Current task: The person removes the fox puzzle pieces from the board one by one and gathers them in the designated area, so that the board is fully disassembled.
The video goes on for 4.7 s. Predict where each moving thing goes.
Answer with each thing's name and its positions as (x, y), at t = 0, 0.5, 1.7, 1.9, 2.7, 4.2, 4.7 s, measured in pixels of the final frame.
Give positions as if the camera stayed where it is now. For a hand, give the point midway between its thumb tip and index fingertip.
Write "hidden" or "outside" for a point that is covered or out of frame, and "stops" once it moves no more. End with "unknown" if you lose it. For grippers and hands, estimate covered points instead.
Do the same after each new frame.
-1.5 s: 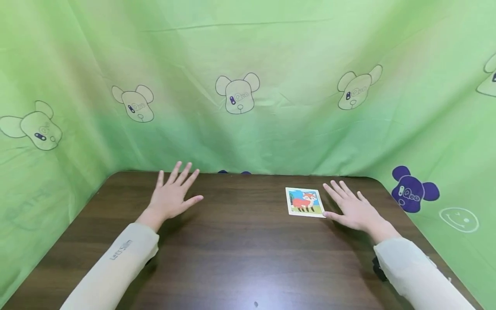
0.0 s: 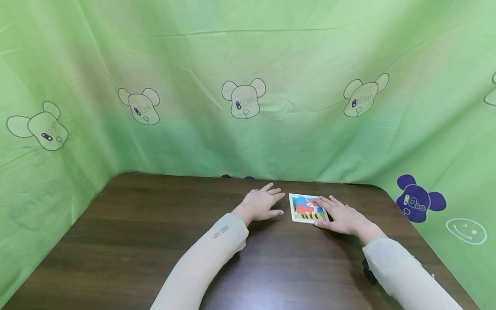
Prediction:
fox puzzle board: (309, 208) (309, 209) (303, 212) (301, 213) (290, 219) (262, 236) (256, 244)
left hand: (297, 203) (304, 206) (304, 212) (301, 213) (289, 220) (260, 240) (253, 247)
right hand: (326, 211) (324, 212) (322, 215) (321, 216) (311, 222) (288, 240) (282, 248)

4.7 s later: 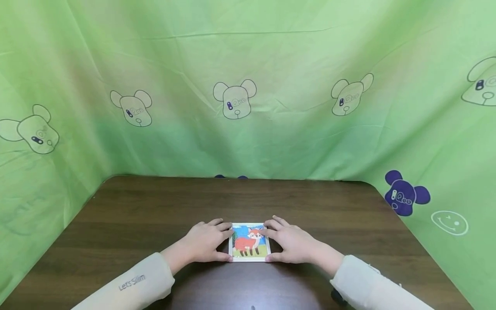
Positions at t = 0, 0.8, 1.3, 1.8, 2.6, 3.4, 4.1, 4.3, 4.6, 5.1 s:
fox puzzle board: (250, 242) (242, 253) stops
blue and green corner puzzle piece: (239, 232) (239, 232) (239, 232) (239, 232) (231, 239) (229, 238) (229, 238) (229, 238) (231, 237) (240, 235)
left hand: (247, 245) (237, 254) (238, 244) stops
right hand: (275, 244) (269, 253) (260, 240) (247, 243) (245, 243) (244, 241) (242, 236) (243, 235) (244, 235) (252, 231)

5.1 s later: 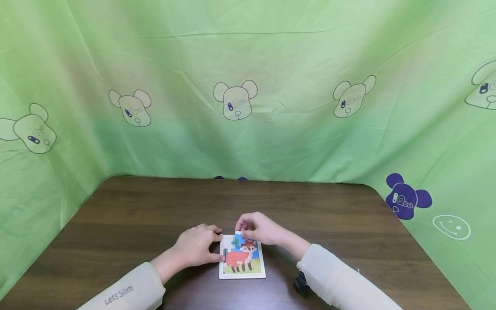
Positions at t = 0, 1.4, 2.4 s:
blue and green corner puzzle piece: (239, 239) (271, 229) (272, 229)
right hand: (252, 234) (283, 225) (285, 219)

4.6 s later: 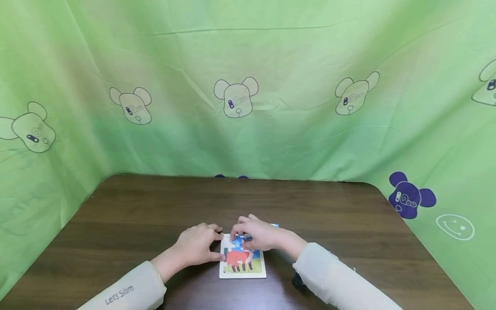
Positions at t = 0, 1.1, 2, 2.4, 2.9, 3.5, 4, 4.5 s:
blue puzzle piece with orange tab: (240, 243) (241, 240) (250, 232) (263, 227) (280, 224) (291, 227) stops
right hand: (251, 244) (252, 238) (262, 230) (275, 224) (293, 221) (303, 225) (305, 224) (306, 222)

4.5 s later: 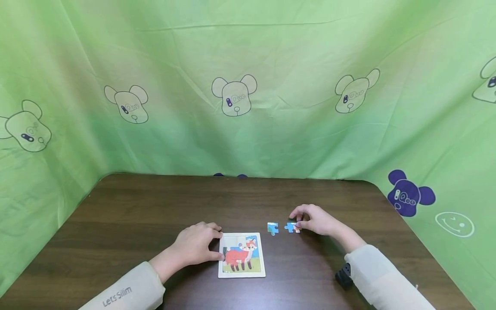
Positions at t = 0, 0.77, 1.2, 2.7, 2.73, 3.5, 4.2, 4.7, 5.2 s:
fox head corner puzzle piece: (252, 242) (252, 242) (252, 242) (251, 239) (251, 239) (252, 239) (267, 231) (290, 225) (310, 217)
right hand: (306, 221) (278, 227) (261, 240) (260, 241) (260, 240) (263, 237) (276, 228) (300, 221) (320, 213)

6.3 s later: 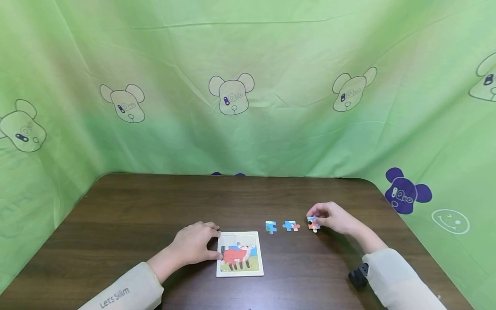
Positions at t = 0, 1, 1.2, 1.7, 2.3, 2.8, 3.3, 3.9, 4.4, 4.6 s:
right hand: (324, 220) (325, 220) (324, 219) (297, 219) (254, 237) (243, 250) stops

